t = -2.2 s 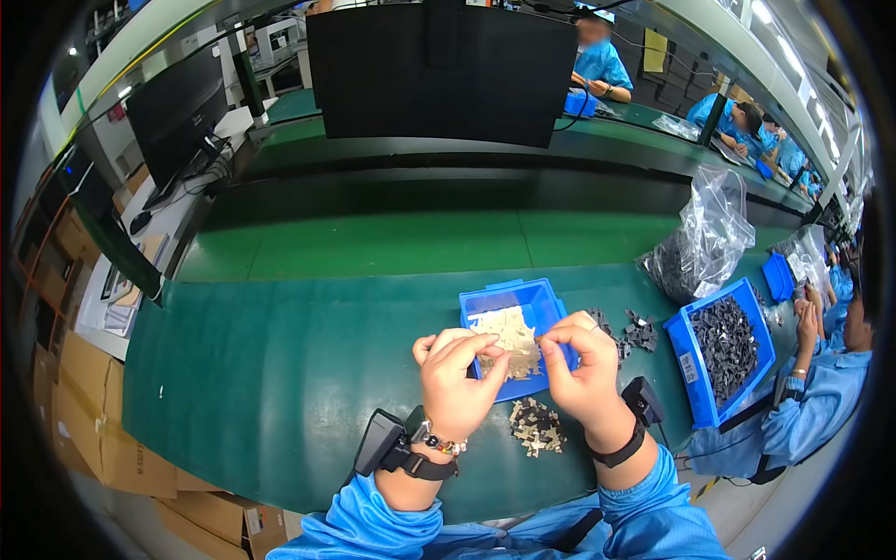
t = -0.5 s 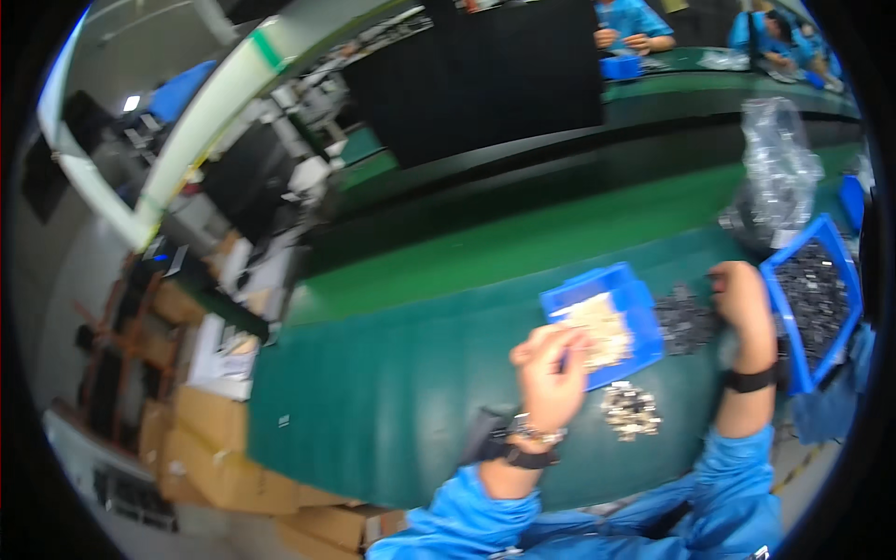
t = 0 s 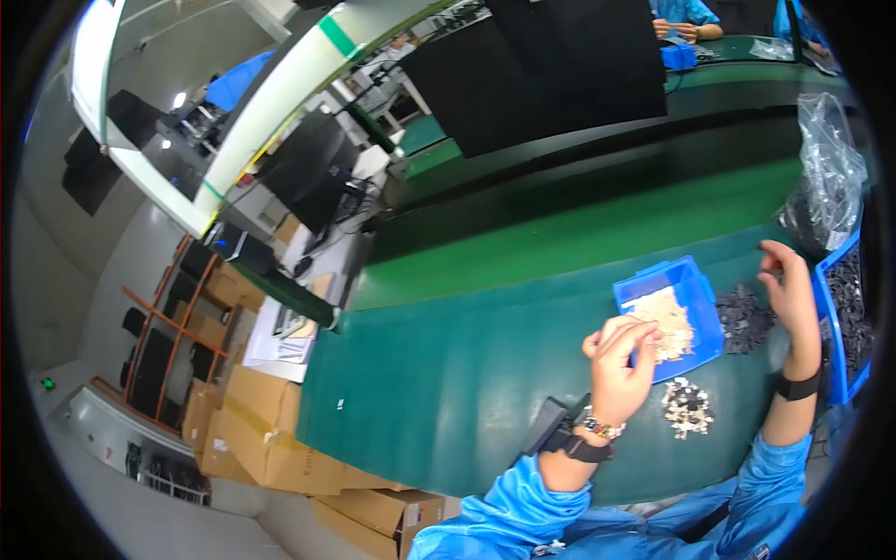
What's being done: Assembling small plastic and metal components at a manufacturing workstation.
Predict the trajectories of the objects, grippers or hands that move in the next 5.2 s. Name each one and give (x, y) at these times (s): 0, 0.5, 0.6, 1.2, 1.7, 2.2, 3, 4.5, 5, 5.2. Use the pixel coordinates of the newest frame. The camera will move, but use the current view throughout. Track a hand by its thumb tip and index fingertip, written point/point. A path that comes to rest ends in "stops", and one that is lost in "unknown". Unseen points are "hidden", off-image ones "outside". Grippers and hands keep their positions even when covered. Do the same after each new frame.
small black adhesive strip: hidden (676, 301) (676, 309) (672, 334) (665, 339) (661, 340) stops
left hand: (650, 337)/(655, 325) (662, 358)/(662, 343) (660, 357)/(656, 344) (642, 347)/(647, 345) stops
right hand: (766, 279)/(766, 246) (671, 347)/(670, 300) (671, 346)/(670, 307) (669, 344)/(666, 346) (665, 347)/(661, 346) (665, 349)/(661, 345) (667, 348)/(663, 345) (651, 359)/(663, 371) (650, 357)/(650, 371) (647, 356)/(647, 367)

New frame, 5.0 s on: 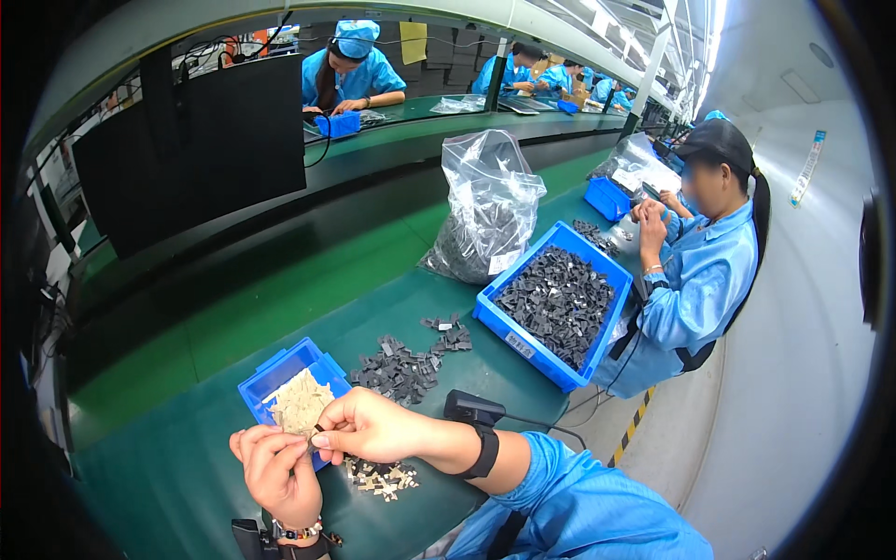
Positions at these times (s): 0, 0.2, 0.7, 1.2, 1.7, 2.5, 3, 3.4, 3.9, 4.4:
left hand: (305, 446)/(299, 448) (302, 446)/(298, 446) (288, 445)/(290, 444) (303, 439)/(299, 443) (300, 447)/(300, 451) (299, 442)/(300, 444) (308, 437)/(304, 439) (296, 434)/(297, 435) (262, 411)/(265, 408) (266, 407)/(268, 401)
right hand: (313, 441)/(322, 452) (312, 440)/(320, 449) (306, 415)/(311, 443) (314, 410)/(322, 451) (309, 447)/(320, 456) (315, 417)/(320, 446) (319, 442)/(303, 433) (310, 445)/(303, 428) (453, 370)/(454, 362) (519, 375)/(517, 364)

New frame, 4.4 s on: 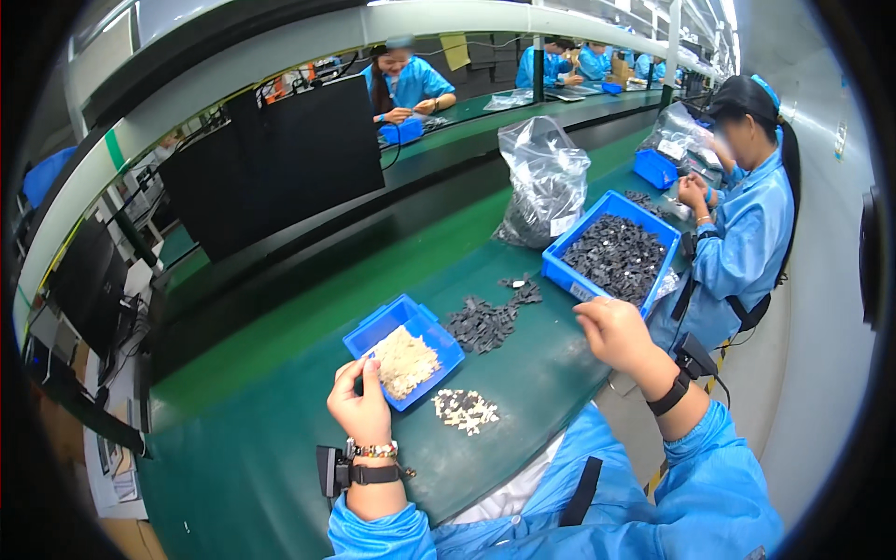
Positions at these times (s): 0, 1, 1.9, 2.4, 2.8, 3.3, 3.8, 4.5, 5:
small black adhesive strip: hidden hidden (464, 397) (453, 393) (450, 405) (379, 360) (387, 362) (394, 365) (393, 367)
left hand: (364, 363)/(366, 359) (387, 364)/(388, 355) (411, 374)/(414, 366) (447, 402)/(445, 398) (406, 380)/(406, 380) (382, 369)/(360, 354) (390, 369)/(370, 356) (394, 375)/(384, 368) (391, 378)/(382, 376)
right hand: (583, 320)/(581, 310) (464, 430)/(460, 418) (470, 399)/(464, 393) (459, 400)/(455, 390) (461, 412)/(455, 405) (395, 367)/(385, 360) (401, 368)/(393, 363) (409, 363)/(400, 359) (406, 371)/(399, 365)

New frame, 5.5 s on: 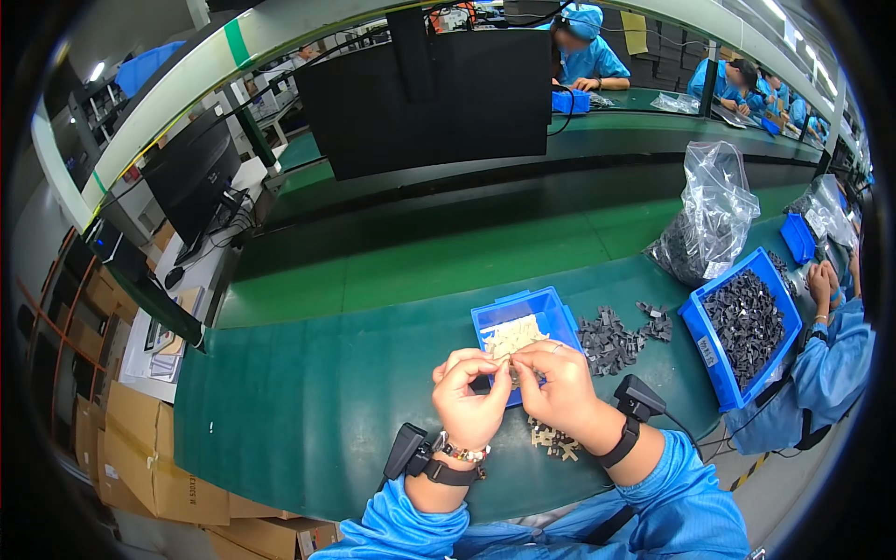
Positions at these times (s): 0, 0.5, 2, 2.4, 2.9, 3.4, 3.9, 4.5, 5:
small black adhesive strip: (510, 360) (509, 361) (514, 355) (515, 359) (512, 354) (524, 342) (522, 349) (518, 354) (511, 364)
left hand: (502, 368)/(493, 368) (501, 368)/(493, 370) (502, 363)/(500, 364) (506, 367)/(499, 364) (501, 363)/(495, 363) (488, 359)/(483, 355) (499, 361)/(500, 353) (499, 358)/(512, 357) (489, 365)/(510, 366)
right hand: (518, 365)/(516, 361) (522, 363)/(520, 360) (519, 362)/(518, 360) (520, 365)/(518, 364) (525, 363)/(521, 360) (533, 351)/(532, 348) (530, 356)/(532, 352) (523, 363)/(522, 353) (517, 366)/(516, 362)

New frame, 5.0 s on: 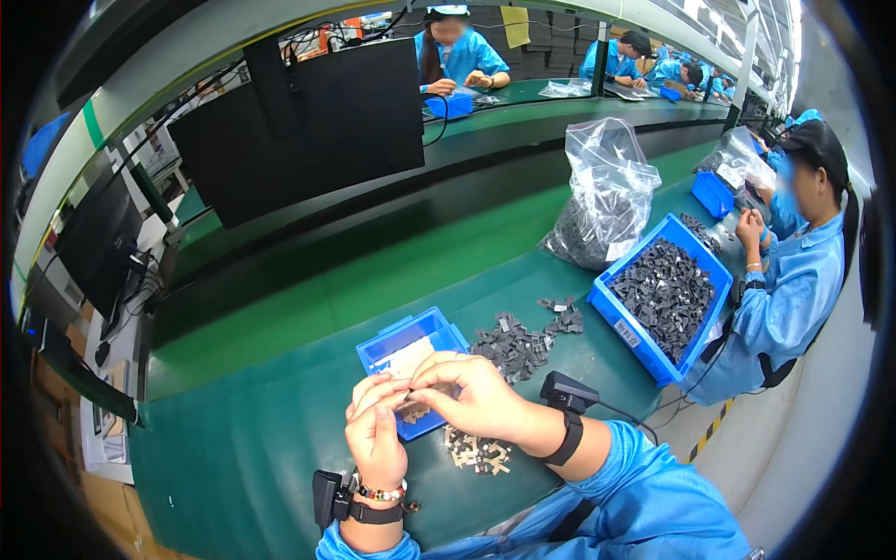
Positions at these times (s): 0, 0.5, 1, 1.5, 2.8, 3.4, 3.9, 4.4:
small black adhesive strip: (409, 393) (413, 381) (416, 369) (420, 356) (424, 385) (414, 399) (414, 404) hidden
dark gray plastic part: hidden hidden hidden (423, 395) (419, 397) (410, 407) (408, 411) (405, 418)
left hand: (384, 400)/(411, 394) (382, 394)/(391, 385) (391, 395)/(398, 385) (414, 397)/(412, 389) (405, 395)/(413, 395) (402, 406)/(406, 405) stops
right hand: (416, 394)/(415, 390) (530, 299)/(529, 271) (512, 303)/(503, 270) (432, 394)/(421, 362) (431, 394)/(426, 392) (422, 404)/(422, 401) (418, 416)/(427, 405) (421, 424)/(412, 412)

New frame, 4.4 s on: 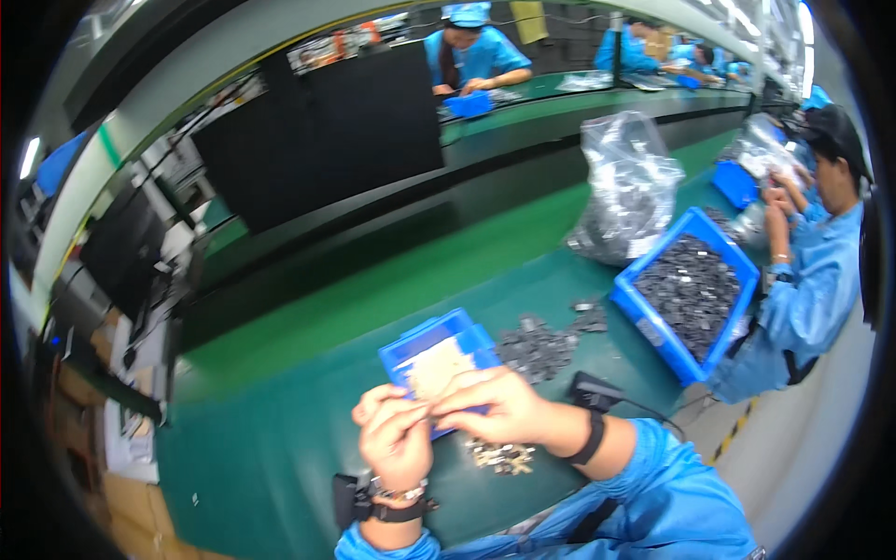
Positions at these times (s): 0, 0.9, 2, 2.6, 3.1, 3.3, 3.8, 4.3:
left hand: (427, 408)/(430, 407) (444, 392)/(442, 388) (409, 372)/(410, 366) (406, 369)/(408, 362) (413, 373)/(416, 364) (413, 373)/(414, 364) (414, 374)/(415, 365) (432, 406)/(421, 390)
right hand: (445, 423)/(436, 410) (447, 397)/(447, 385) (524, 434)/(517, 420) (528, 462)/(524, 449) (528, 458)/(520, 448) (497, 458)/(492, 446) (494, 448)/(495, 446) (428, 389)/(428, 387)

